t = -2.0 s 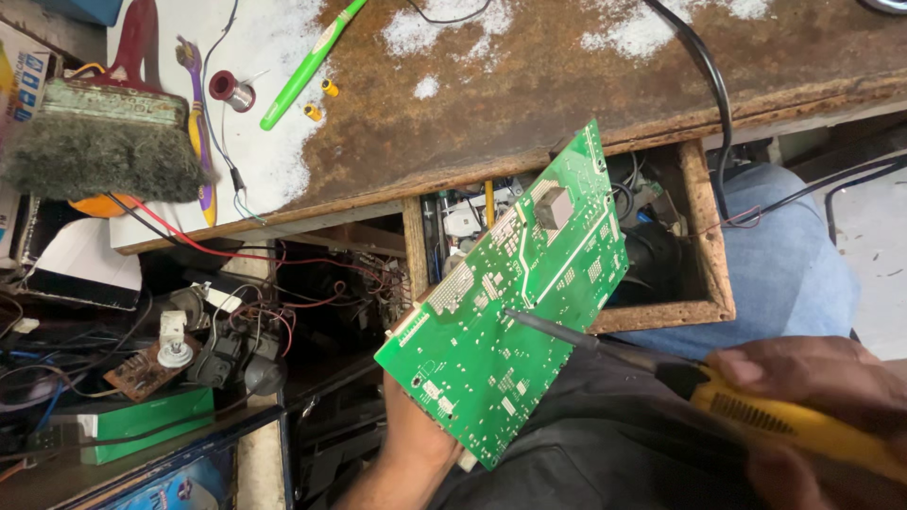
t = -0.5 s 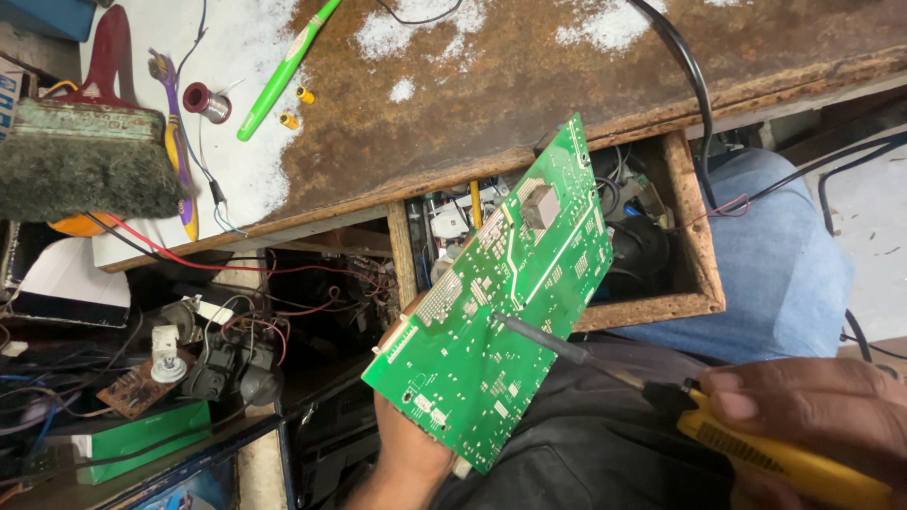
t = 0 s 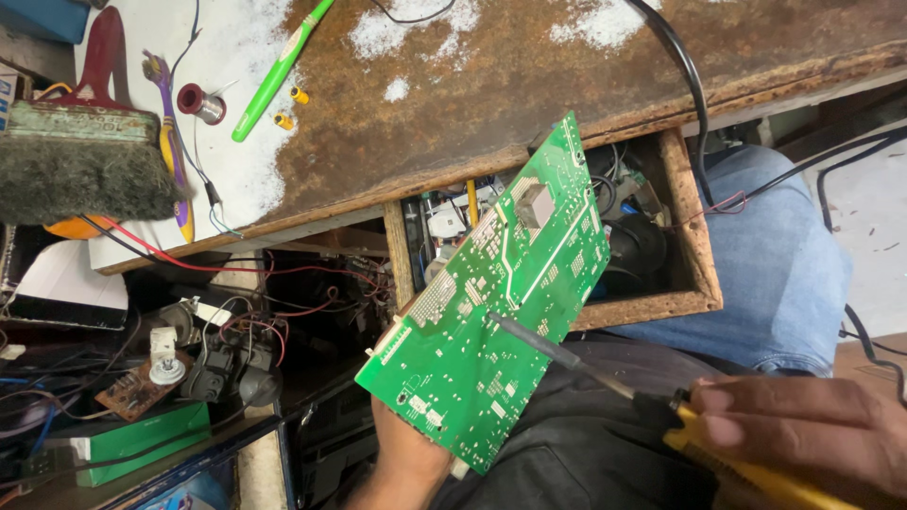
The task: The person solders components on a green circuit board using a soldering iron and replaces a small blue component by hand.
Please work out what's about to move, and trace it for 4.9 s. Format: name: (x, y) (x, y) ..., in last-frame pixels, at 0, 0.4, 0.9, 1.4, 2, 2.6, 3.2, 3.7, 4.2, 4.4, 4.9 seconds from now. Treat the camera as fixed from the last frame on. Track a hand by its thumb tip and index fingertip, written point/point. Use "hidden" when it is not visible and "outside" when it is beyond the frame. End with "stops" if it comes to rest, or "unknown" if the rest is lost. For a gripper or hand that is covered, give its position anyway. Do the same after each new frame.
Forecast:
yellow-handled soldering iron: (697, 432) (704, 403) (704, 399) (704, 402) (691, 412) (692, 423) (686, 433) (687, 430) (724, 326) (704, 291) (695, 294)
left hand: (461, 355)/(443, 310) (460, 378)/(447, 340) (325, 370)/(424, 325) (338, 392)/(422, 321) (329, 397)/(417, 320) (332, 400)/(420, 320) (330, 397)/(424, 317) (336, 398)/(425, 317) (389, 350)/(424, 317) (456, 348)/(445, 297) (470, 362)/(451, 320)
right hand: (724, 475)/(700, 404) (736, 419)/(777, 368) (732, 405)/(772, 368) (729, 404)/(747, 374) (715, 380)/(728, 421) (730, 458)/(709, 394) (730, 468)/(708, 399) (723, 470)/(697, 412) (779, 351)/(833, 305) (751, 308)/(795, 278) (742, 316)/(793, 285)

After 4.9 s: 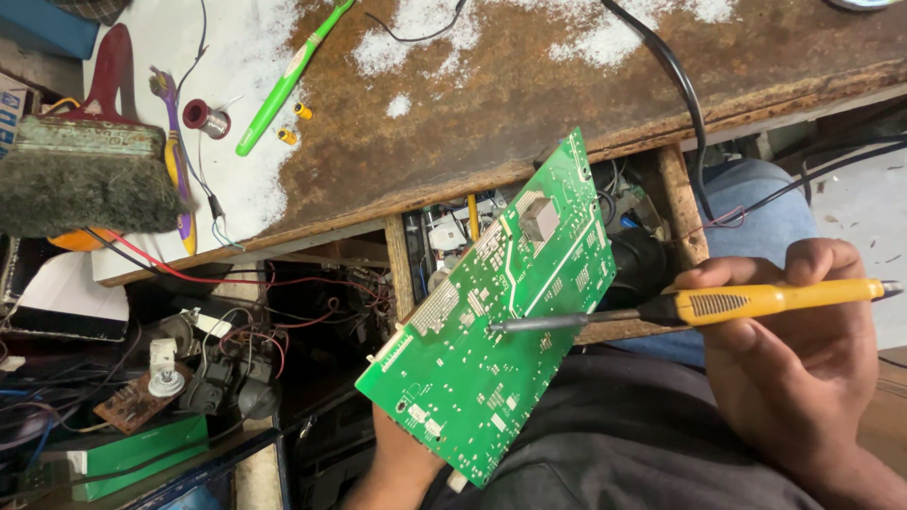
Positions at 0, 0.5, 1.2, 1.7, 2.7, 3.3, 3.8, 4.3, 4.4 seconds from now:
green circuit board: (495, 315) (494, 314) (492, 313) (490, 316) (491, 316) (489, 324) (496, 321) (637, 397) (636, 397)
yellow-handled soldering iron: (694, 306) (702, 319) (710, 362) (704, 337) (709, 336) (706, 353) (780, 348) (869, 220) (826, 226)
left hand: (471, 374)/(453, 332) (472, 384)/(452, 340) (474, 375)/(444, 321) (472, 405)/(464, 369) (475, 406)/(468, 372) (480, 404)/(469, 362) (480, 391)/(461, 337) (536, 414)/(553, 398) (545, 414)/(558, 398)
right hand: (742, 328)/(791, 297) (743, 342)/(810, 315) (750, 380)/(825, 332) (752, 346)/(773, 299) (768, 355)/(813, 308) (739, 366)/(730, 330) (841, 362)/(829, 329) (883, 371)/(840, 272) (824, 321)/(735, 237)

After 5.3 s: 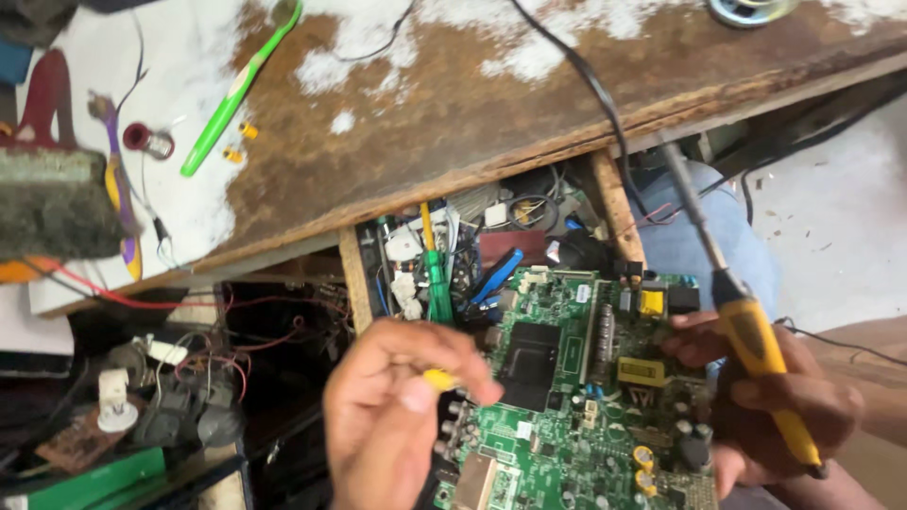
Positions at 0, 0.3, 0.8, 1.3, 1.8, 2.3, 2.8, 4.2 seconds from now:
green circuit board: (574, 397) (604, 389) (611, 394) (597, 392) (628, 389) (667, 370) (653, 340) (421, 286)
yellow-handled soldering iron: (740, 312) (765, 315) (808, 313) (784, 305) (812, 310) (814, 303) (850, 221) hidden
small yellow capacitor: (439, 380) (371, 338) (276, 203) (243, 175) stops
left hand: (427, 385)/(448, 361) (367, 350)/(380, 325) (277, 211)/(279, 175) (248, 182)/(199, 141) (570, 415)/(599, 390) (656, 461)/(721, 437) (606, 429)/(658, 375) (324, 300)/(357, 247)
right hand: (717, 483)/(756, 386) (740, 499)/(793, 390) (753, 475)/(828, 383) (748, 391)/(697, 337) (751, 501)/(800, 384) (740, 507)/(822, 387) (711, 462)/(849, 321) unknown

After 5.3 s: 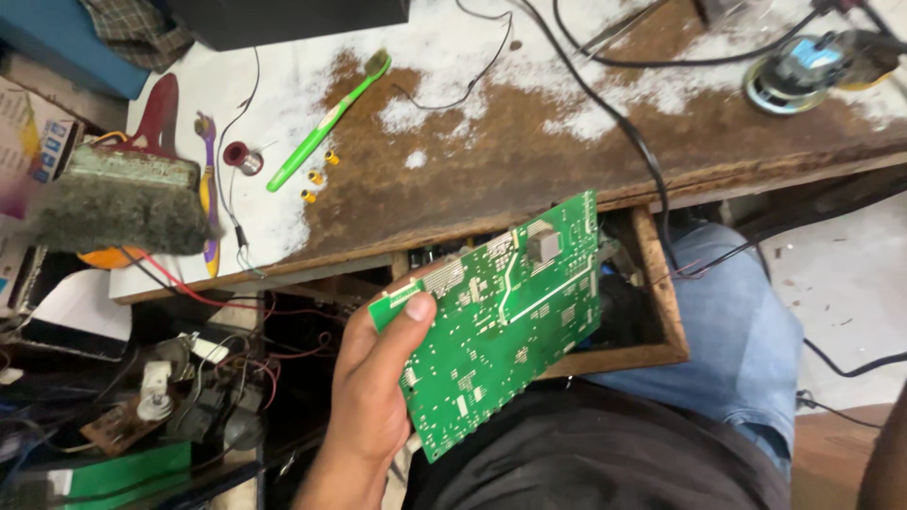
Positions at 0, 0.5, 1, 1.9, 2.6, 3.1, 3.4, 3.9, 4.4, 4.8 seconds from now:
green circuit board: (489, 319) (490, 312) (495, 321) (503, 332) (507, 332) (511, 343) (506, 340) (515, 330) (498, 333) (505, 334)
yellow-handled soldering iron: (879, 51) (691, 272) (645, 279) (639, 279) (645, 283) (648, 293) (641, 294) stops
left hand: (421, 302)/(457, 270) (414, 301)/(448, 267) (426, 316)/(455, 267) (455, 329)/(471, 278) (459, 336)/(476, 284) (467, 336)/(470, 293) (481, 321)/(470, 292) (467, 322)/(459, 277) (462, 335)/(455, 300) (480, 337)/(462, 301)
right hand: (770, 185)/(796, 169) (714, 281)/(743, 269) (690, 293)/(712, 277) (685, 285)/(699, 274) (692, 291)/(711, 277) (697, 298)/(707, 283) (692, 301)/(703, 283) stops

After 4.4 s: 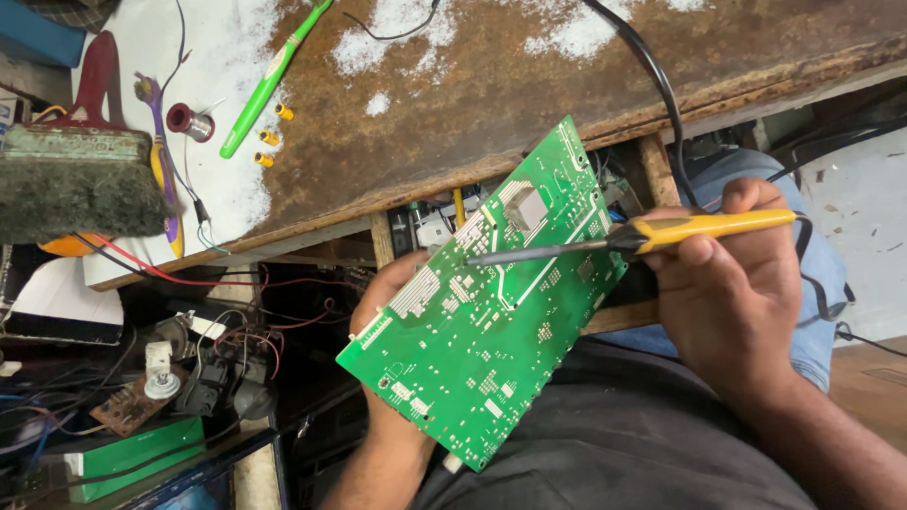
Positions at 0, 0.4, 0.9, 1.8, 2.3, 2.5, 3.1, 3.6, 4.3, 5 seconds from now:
left hand: (445, 301)/(436, 263) (463, 302)/(441, 263) (469, 302)/(447, 287) (476, 302)/(439, 267) (484, 303)/(438, 271) (490, 305)/(439, 272) (481, 298)/(440, 269) (474, 298)/(449, 265) (477, 294)/(445, 260) (465, 287)/(436, 257)
right hand: (700, 242)/(725, 223) (700, 242)/(724, 219) (689, 235)/(699, 197) (698, 247)/(726, 224) stops

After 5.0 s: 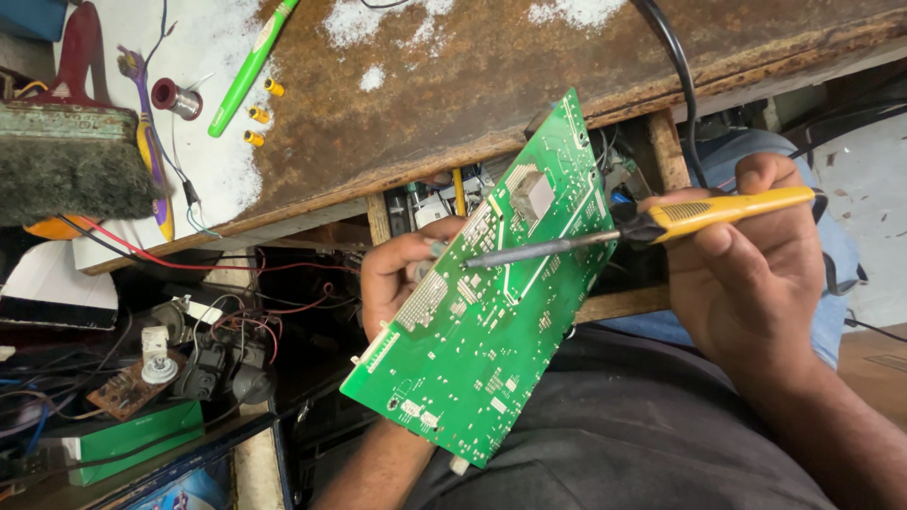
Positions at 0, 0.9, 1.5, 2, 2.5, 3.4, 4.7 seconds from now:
yellow-handled soldering iron: (658, 224) (654, 225) (656, 224) (707, 326) (715, 376) (694, 370) (699, 364)
left hand: (458, 275)/(427, 243) (478, 283)/(433, 256) (470, 281)/(431, 253) (457, 275)/(426, 244) (466, 282)/(434, 247) (459, 275)/(438, 244) (470, 275)/(442, 242)
right hand: (713, 230)/(746, 207) (713, 233)/(745, 210) (720, 240)/(751, 209) (770, 338)/(760, 277) (757, 396)/(756, 343) (718, 413)/(732, 339) (730, 403)/(748, 342)

